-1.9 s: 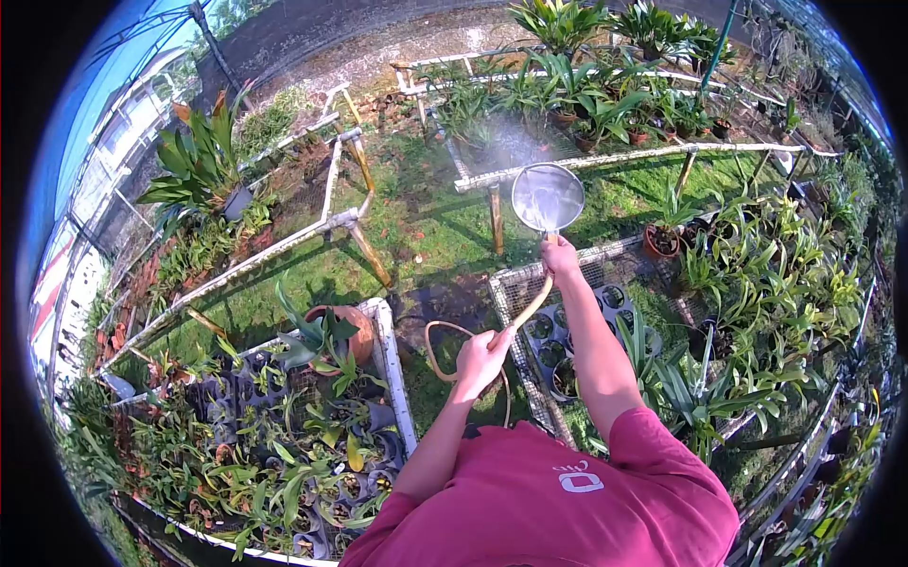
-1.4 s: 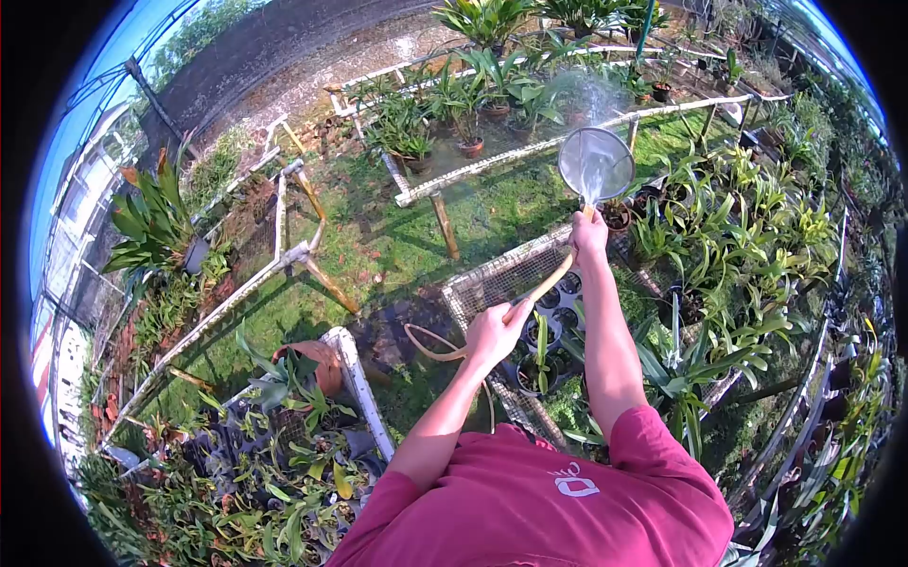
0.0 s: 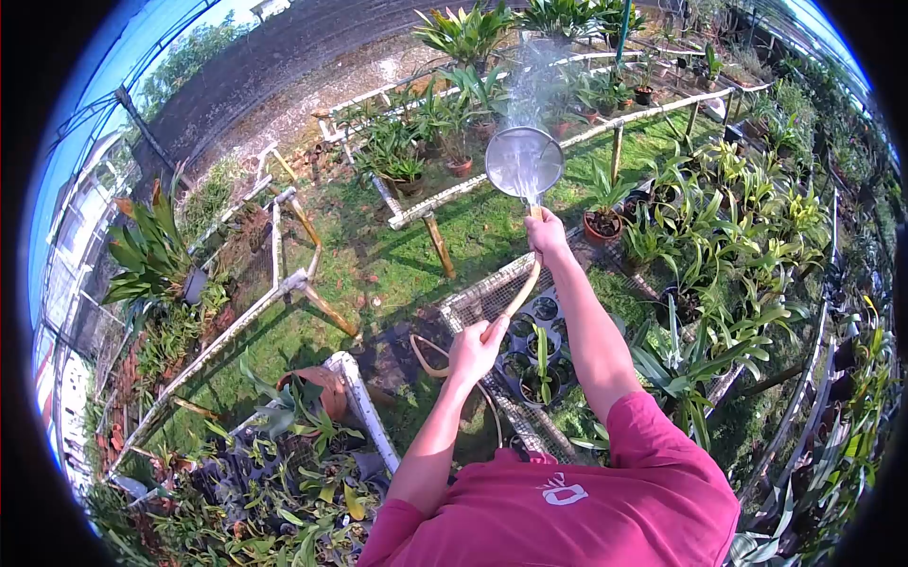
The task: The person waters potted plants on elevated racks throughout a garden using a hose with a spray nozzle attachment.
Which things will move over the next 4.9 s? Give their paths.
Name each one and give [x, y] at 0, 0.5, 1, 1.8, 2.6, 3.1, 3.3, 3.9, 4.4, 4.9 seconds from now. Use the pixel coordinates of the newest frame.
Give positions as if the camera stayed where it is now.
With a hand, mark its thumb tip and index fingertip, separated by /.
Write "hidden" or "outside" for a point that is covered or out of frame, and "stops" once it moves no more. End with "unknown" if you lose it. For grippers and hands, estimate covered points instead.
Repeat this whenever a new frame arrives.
garden hose with round spray nozzle: [524, 163] [395, 268] [276, 384] [249, 407] [260, 372] [259, 436] [264, 462] [325, 522] [503, 488] [750, 433]
left hand: [505, 322]/[491, 345] [430, 426]/[431, 441] [382, 515]/[399, 526] [385, 523]/[409, 531] [393, 494]/[414, 506] [401, 538]/[422, 543] [406, 564]/[427, 566] outside outside outside
right hand: [525, 219]/[526, 212] [422, 311]/[421, 305] [327, 416]/[323, 405] [305, 438]/[298, 429] [312, 404]/[308, 399] [310, 450]/[307, 447] [319, 475]/[313, 467] [377, 525]/[374, 519] [508, 503]/[507, 491] [699, 452]/[701, 444]

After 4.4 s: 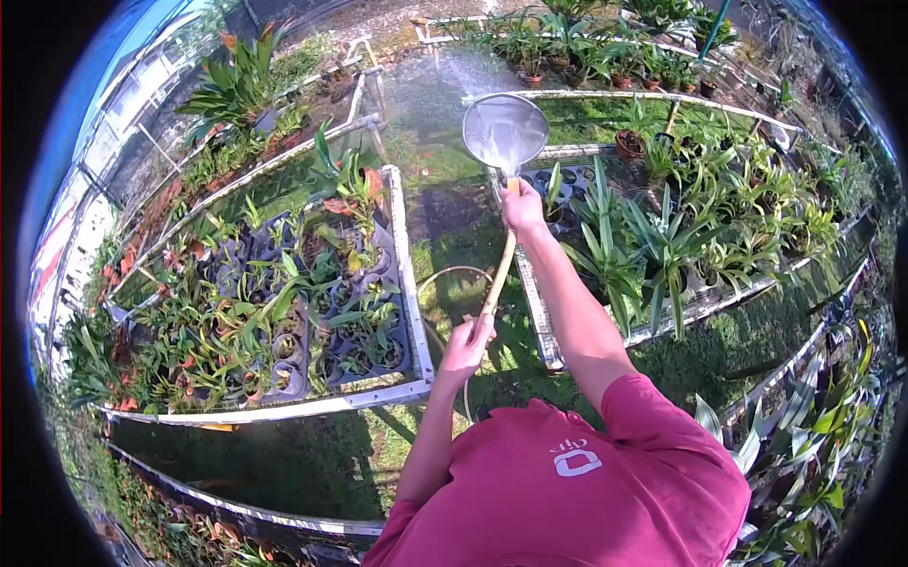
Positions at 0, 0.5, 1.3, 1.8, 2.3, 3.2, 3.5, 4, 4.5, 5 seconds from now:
garden hose with round spray nozzle: [505, 132] [705, 209] [682, 283] [697, 307] [717, 344] [505, 410] [363, 473] [269, 537] [313, 519] [320, 557]
left hand: [487, 320]/[490, 340] [602, 352]/[591, 360] [553, 432]/[542, 440] [569, 454]/[547, 463] [610, 486]/[590, 493] [493, 553]/[487, 560] outside outside outside outside
right hand: [501, 192]/[503, 184] [665, 243]/[668, 240] [642, 321]/[647, 314] [653, 346]/[657, 339] [677, 377]/[682, 368] [509, 440]/[508, 430] [406, 489]/[402, 479] [326, 544]/[320, 535] [357, 526]/[352, 518] [356, 547]/[352, 538]

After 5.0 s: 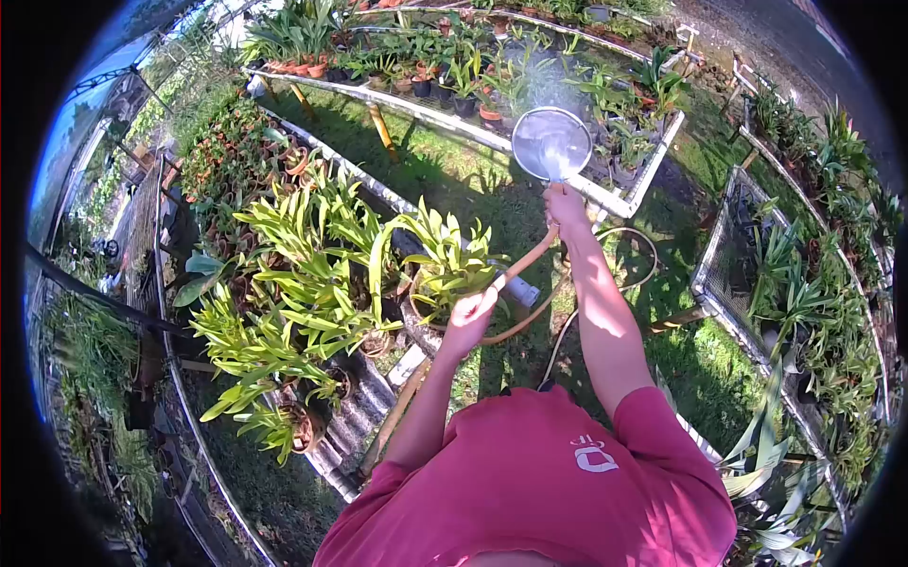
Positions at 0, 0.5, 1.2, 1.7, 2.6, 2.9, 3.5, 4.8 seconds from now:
garden hose with round spray nozzle: [552, 145] [513, 167] [598, 221] [671, 241] [768, 412] [764, 438] [757, 439] [724, 318]
left hand: [493, 293]/[486, 316] [438, 332]/[432, 358] [475, 365]/[461, 387] [538, 382]/[519, 402] [605, 401]/[584, 404] [605, 410]/[584, 411] [600, 405]/[578, 402] [560, 370]/[539, 371]
right hand: [543, 192]/[546, 187] [512, 218]/[513, 218] [574, 268]/[577, 258] [633, 289]/[638, 277] [718, 403]/[722, 403] [716, 424]/[723, 426] [707, 428]/[714, 430] [673, 343]/[680, 337]

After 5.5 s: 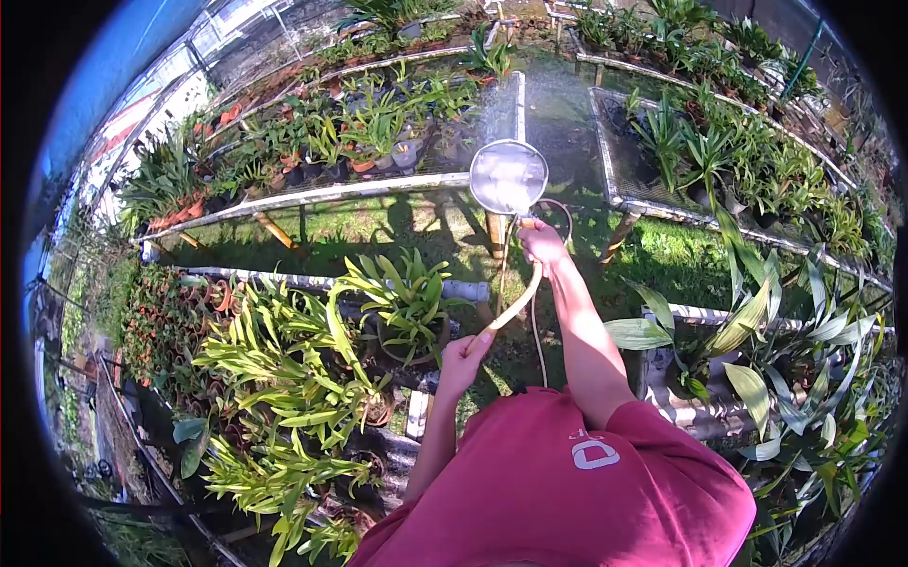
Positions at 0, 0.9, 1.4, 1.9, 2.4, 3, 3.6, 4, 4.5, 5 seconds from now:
garden hose with round spray nozzle: [508, 177] [441, 201] [376, 204] [337, 212] [326, 211] [324, 204] [345, 197] [347, 181] [329, 191] [331, 180]
left hand: [486, 336]/[479, 359] [458, 349]/[458, 374] [431, 357]/[439, 380] [421, 364]/[432, 384] [419, 363]/[432, 380] [412, 357]/[426, 376] [416, 354]/[429, 370] [417, 349]/[431, 366] [410, 352]/[425, 370] [410, 349]/[419, 364]
right hand: [519, 233]/[516, 227] [469, 248]/[464, 244] [412, 248]/[408, 241] [379, 252]/[374, 247] [368, 252]/[363, 245] [363, 248]/[361, 242] [376, 242]/[375, 236] [378, 232]/[377, 222] [363, 239]/[362, 229] [363, 233]/[364, 221]

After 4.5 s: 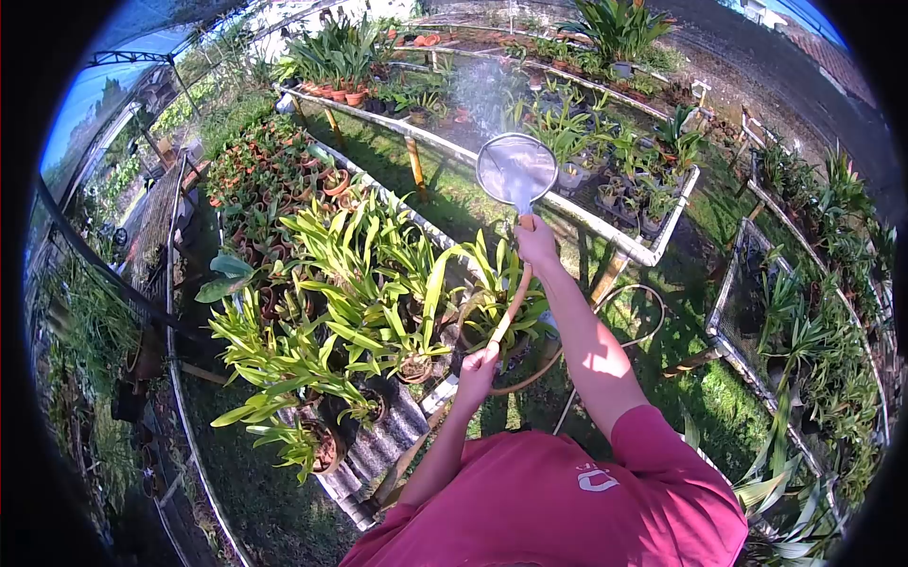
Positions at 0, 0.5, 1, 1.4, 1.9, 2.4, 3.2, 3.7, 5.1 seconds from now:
garden hose with round spray nozzle: [516, 170] [523, 162] [527, 163] [531, 164] [495, 173] [505, 185] [525, 198] [566, 229] [605, 286]
left hand: [493, 346]/[494, 368] [495, 344]/[493, 360] [493, 340]/[494, 362] [492, 340]/[494, 363] [498, 344]/[497, 369] [505, 350]/[503, 373] [505, 357]/[501, 380] [497, 358]/[490, 378] [524, 441]/[507, 457]
right hand: [516, 229]/[519, 219] [520, 223]/[524, 214] [523, 223]/[528, 213] [524, 223]/[529, 215] [505, 229]/[507, 223] [517, 239]/[518, 230] [530, 251]/[530, 246] [558, 272]/[557, 267] [587, 335]/[588, 329]

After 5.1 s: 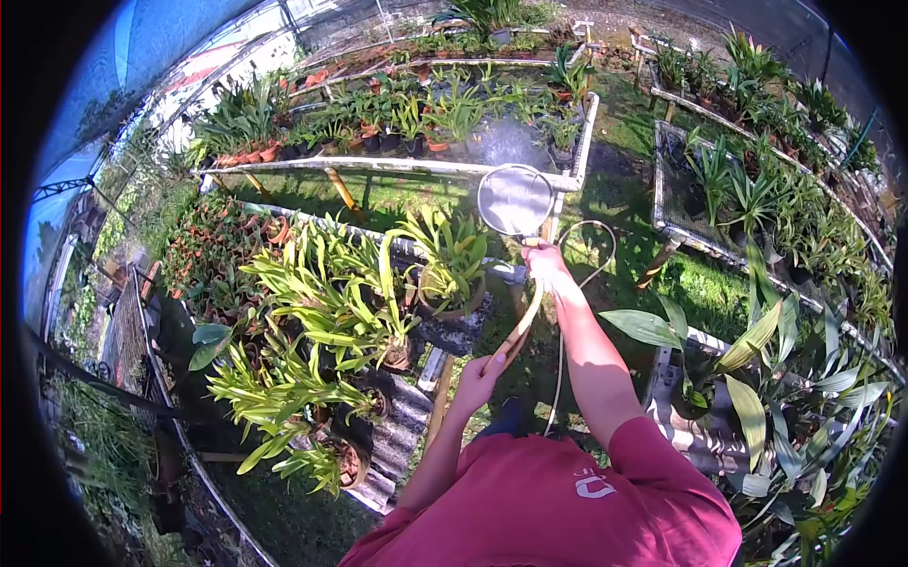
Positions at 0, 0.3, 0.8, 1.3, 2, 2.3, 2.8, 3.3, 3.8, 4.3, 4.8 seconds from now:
garden hose with round spray nozzle: [515, 200] [522, 192] [532, 196] [442, 180] [513, 170] [551, 176] [534, 204] [444, 186] [363, 197] [430, 178] [461, 165]
left hand: [501, 356]/[495, 379] [488, 352]/[482, 375] [466, 344]/[462, 364] [439, 343]/[440, 365] [460, 330]/[457, 351] [489, 335]/[479, 353] [479, 343]/[469, 365] [446, 344]/[446, 367] [419, 352]/[426, 374] [433, 338]/[438, 361] [450, 333]/[452, 357]
right hand: [523, 252]/[523, 247] [526, 239]/[524, 235] [527, 241]/[529, 235] [462, 229]/[462, 222] [510, 219]/[514, 214] [543, 227]/[546, 222] [532, 247]/[536, 244] [466, 233]/[464, 226] [395, 244]/[398, 238] [443, 226]/[445, 220] [466, 217]/[469, 213]

